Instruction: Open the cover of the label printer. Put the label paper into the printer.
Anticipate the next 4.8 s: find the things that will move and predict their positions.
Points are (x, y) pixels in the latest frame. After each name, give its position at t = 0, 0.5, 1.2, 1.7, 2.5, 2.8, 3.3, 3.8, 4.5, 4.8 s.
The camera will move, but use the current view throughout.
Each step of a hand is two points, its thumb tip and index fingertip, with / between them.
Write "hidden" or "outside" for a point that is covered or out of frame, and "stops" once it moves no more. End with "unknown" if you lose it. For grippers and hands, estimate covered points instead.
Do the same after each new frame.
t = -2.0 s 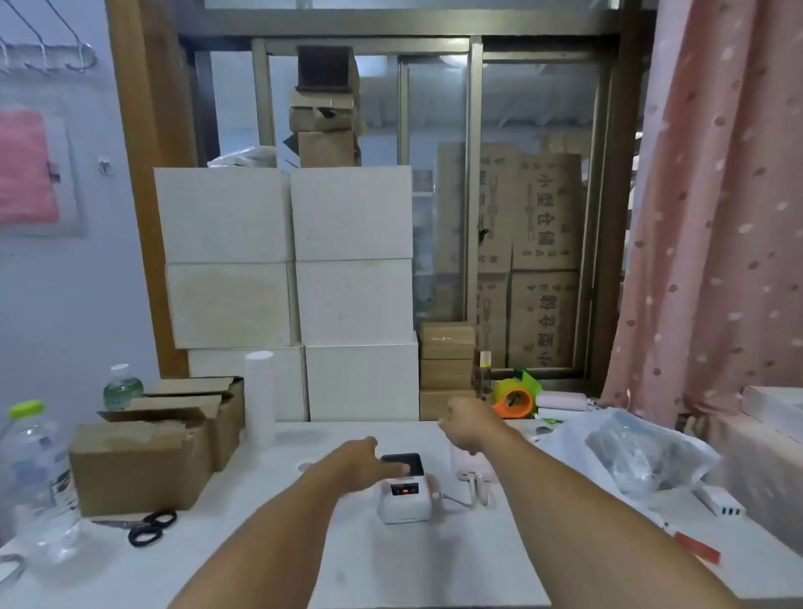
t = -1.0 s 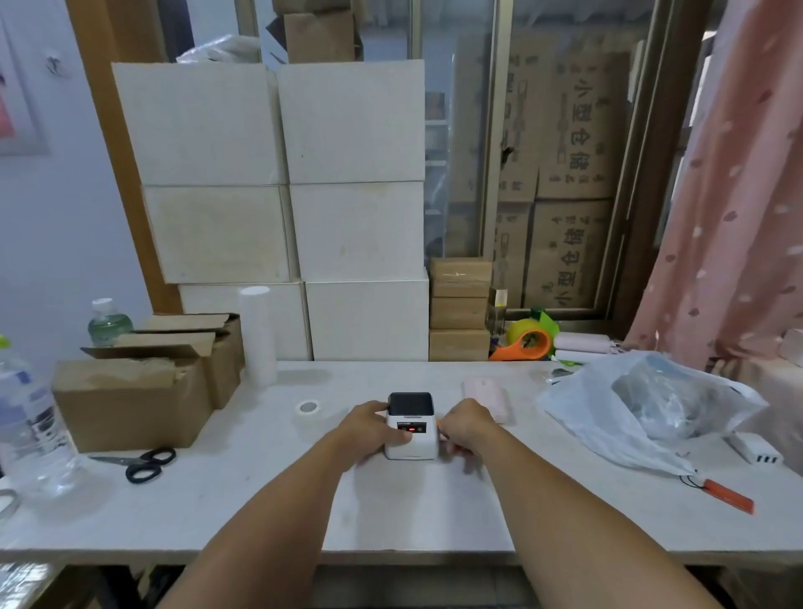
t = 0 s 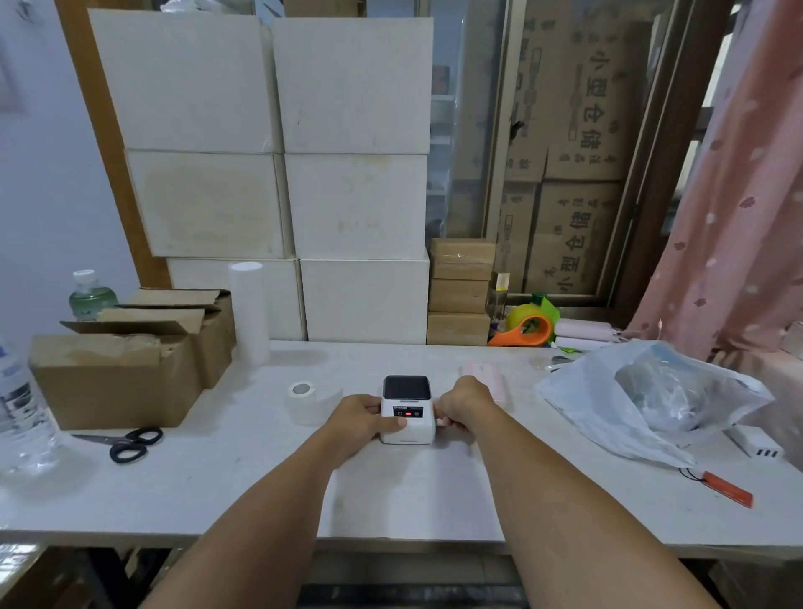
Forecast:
small translucent empty roll core: hidden hidden hidden (401, 392) (401, 392) (395, 391) (397, 392) (438, 361) (517, 398) hidden
left hand: (406, 423)/(404, 411) (405, 422)/(404, 412) (407, 425)/(393, 400) (371, 407)/(391, 388) (370, 383)/(385, 365) (375, 392)/(375, 381) (399, 398)/(376, 401) (398, 400)/(381, 399) (396, 399)/(379, 395) (398, 398)/(376, 394)
right hand: (445, 417)/(446, 412) (442, 413)/(449, 415) (445, 402)/(427, 402) (440, 383)/(424, 371) (420, 383)/(412, 380) (410, 401)/(406, 401) (408, 392)/(400, 391) (442, 360)/(441, 369) (511, 405)/(516, 403) (524, 417)/(530, 416)

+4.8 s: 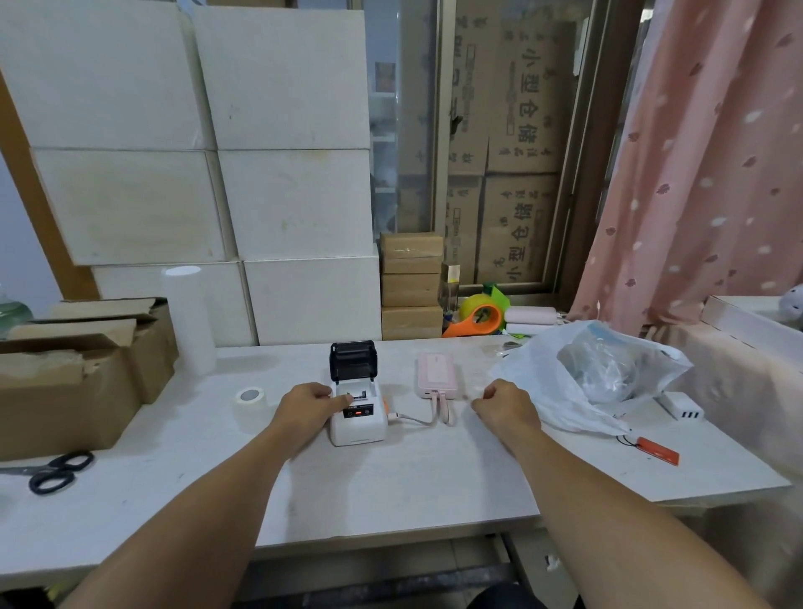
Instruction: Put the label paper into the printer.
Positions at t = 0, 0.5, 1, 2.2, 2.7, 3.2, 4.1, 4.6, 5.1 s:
white label paper roll: (251, 408) (251, 408) (244, 404) (276, 387) (330, 372) (342, 360) (336, 310) (349, 310) (357, 341)
left hand: (352, 395)/(331, 393) (338, 390)/(328, 377) (250, 406)/(246, 393) (290, 389)/(277, 386) (332, 379)/(324, 370) (332, 370)/(345, 348) (330, 295)/(345, 313) (336, 292)/(357, 311) (339, 333)/(341, 332)
right hand: (477, 402)/(483, 401) (452, 376)/(480, 367) (398, 362)/(410, 364) (355, 367)/(355, 361) (338, 371)/(329, 359) (343, 356)/(343, 356) (345, 320)/(349, 313) (350, 322)/(351, 324) (358, 351)/(361, 350)

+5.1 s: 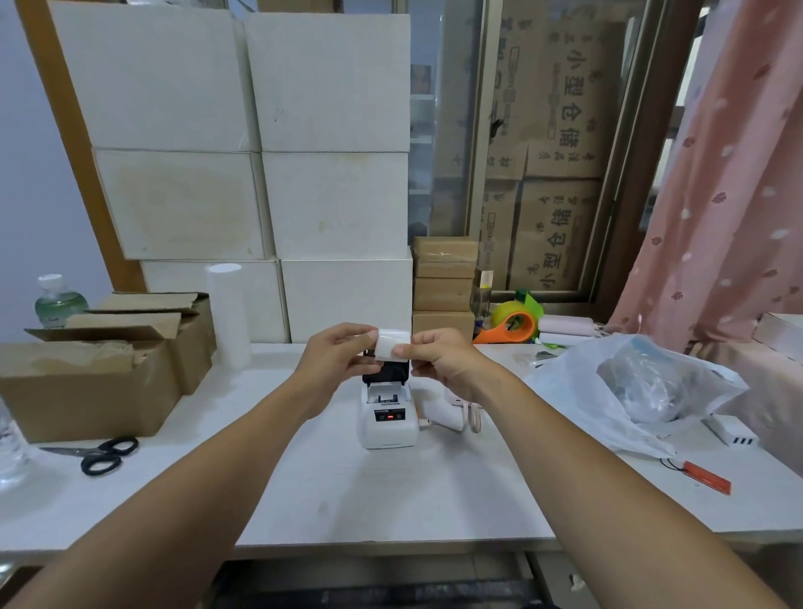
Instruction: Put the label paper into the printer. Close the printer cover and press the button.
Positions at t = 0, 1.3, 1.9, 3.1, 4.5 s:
white label paper roll: (391, 345) (393, 366) (395, 381) (386, 395) (395, 393)
left hand: (375, 336)/(377, 335) (381, 360)/(376, 362) (383, 395)/(363, 399) (369, 391)/(365, 398) (384, 388)/(383, 390)
right hand: (394, 355)/(395, 355) (398, 359)/(413, 359) (402, 375)/(420, 375) (392, 395)/(407, 396) (411, 346)/(410, 334)

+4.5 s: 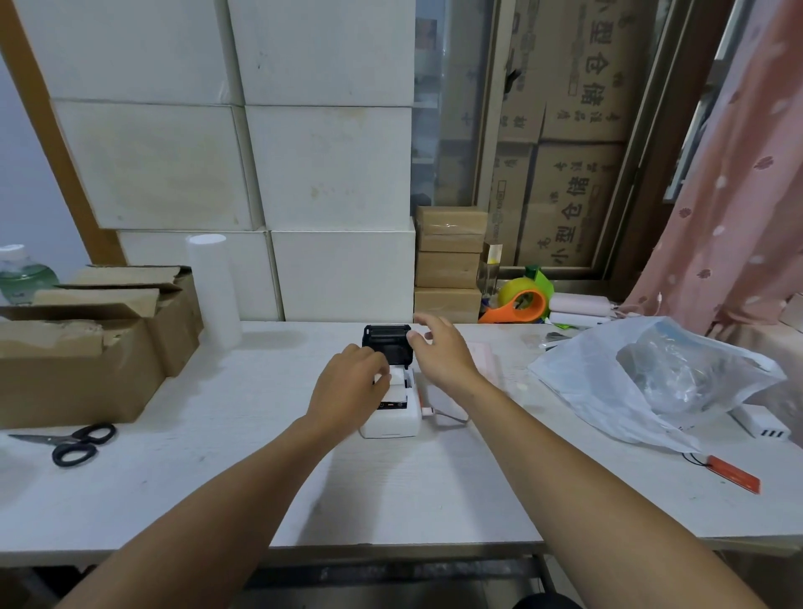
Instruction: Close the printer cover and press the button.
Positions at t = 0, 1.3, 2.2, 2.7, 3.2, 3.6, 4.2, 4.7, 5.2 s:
left hand: (383, 372)/(382, 375) (358, 363)/(363, 366) (375, 389)/(374, 378) (359, 364)/(351, 372) (368, 374)/(376, 369) (370, 368)/(374, 366) (369, 374)/(368, 387) (368, 384)/(363, 397) (365, 388)/(358, 402)
right hand: (413, 327)/(412, 314) (405, 362)/(406, 358) (400, 384)/(394, 353) (402, 358)/(400, 352) (402, 338)/(400, 342) (403, 332)/(403, 338) (403, 334)/(401, 337) (403, 351)/(392, 349) (398, 356)/(395, 356)

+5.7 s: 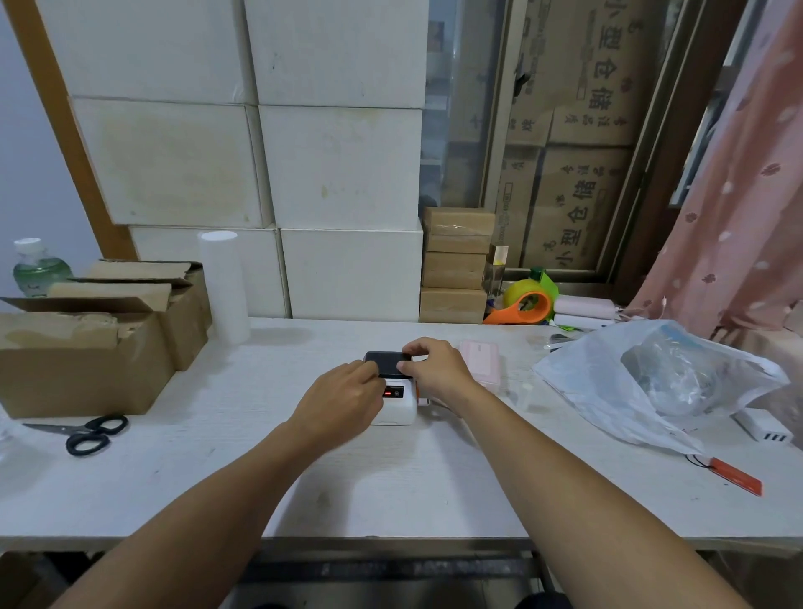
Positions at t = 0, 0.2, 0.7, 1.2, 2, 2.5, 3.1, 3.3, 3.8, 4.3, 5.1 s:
left hand: (371, 387)/(367, 397) (371, 385)/(368, 397) (373, 386)/(370, 397) (372, 386)/(370, 396) (397, 405)/(380, 372) (389, 415)/(368, 376) stops
right hand: (402, 361)/(404, 350) (402, 361)/(405, 347) (399, 369)/(403, 353) (398, 370)/(403, 353) (399, 385)/(408, 386) (399, 395)/(406, 381) stops

